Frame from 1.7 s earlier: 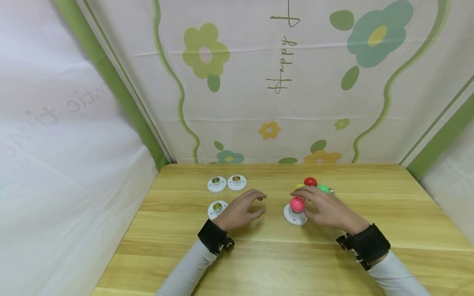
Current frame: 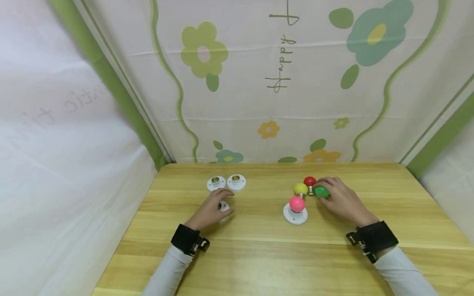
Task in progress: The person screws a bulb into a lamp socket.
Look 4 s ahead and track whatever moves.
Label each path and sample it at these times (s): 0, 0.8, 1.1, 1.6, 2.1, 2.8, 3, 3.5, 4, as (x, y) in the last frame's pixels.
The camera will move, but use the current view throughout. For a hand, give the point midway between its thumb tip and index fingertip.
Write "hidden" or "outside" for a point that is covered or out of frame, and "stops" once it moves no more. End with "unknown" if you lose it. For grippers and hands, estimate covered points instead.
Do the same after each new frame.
white round lamp socket: (223, 206) (222, 209) (222, 210) (224, 210) (226, 208) (231, 207) (233, 206) (238, 203) (243, 202)
left hand: (233, 204) (228, 210) (227, 212) (230, 214) (231, 211) (236, 211) (238, 209) (244, 205) (249, 204)

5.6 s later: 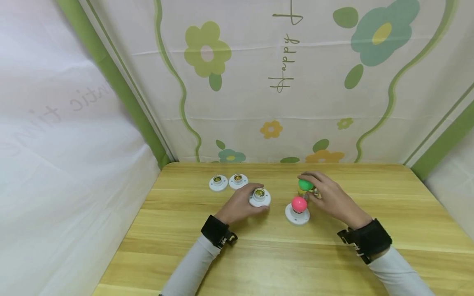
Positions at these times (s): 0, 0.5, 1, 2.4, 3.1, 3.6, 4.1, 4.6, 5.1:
green light bulb: (306, 184) (302, 184) (297, 183) (284, 182) (280, 186) stops
white round lamp socket: (260, 197) (263, 195) (268, 195) (275, 195) stops
left hand: (267, 199) (270, 198) (276, 198) (283, 197) (284, 198) stops
right hand: (304, 187) (301, 187) (296, 186) (284, 186) (279, 188) stops

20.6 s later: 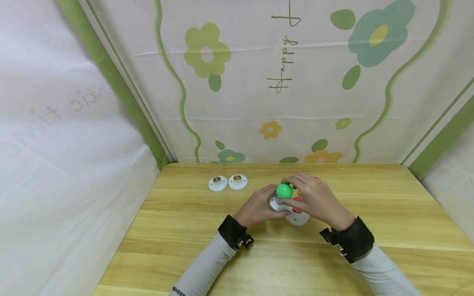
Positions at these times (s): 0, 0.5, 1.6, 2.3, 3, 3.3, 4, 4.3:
green light bulb: (284, 192) (283, 193) (283, 191) (281, 190) (275, 198) (273, 201) (271, 205) (270, 205)
white round lamp socket: (279, 202) (279, 202) (278, 202) (276, 200) (272, 207) (271, 210) (269, 214) (270, 214)
left hand: (290, 204) (289, 202) (290, 203) (286, 200) (271, 196) (264, 191) (261, 190) (261, 189)
right hand: (282, 196) (281, 195) (280, 196) (279, 194) (274, 201) (271, 205) (269, 209) (268, 208)

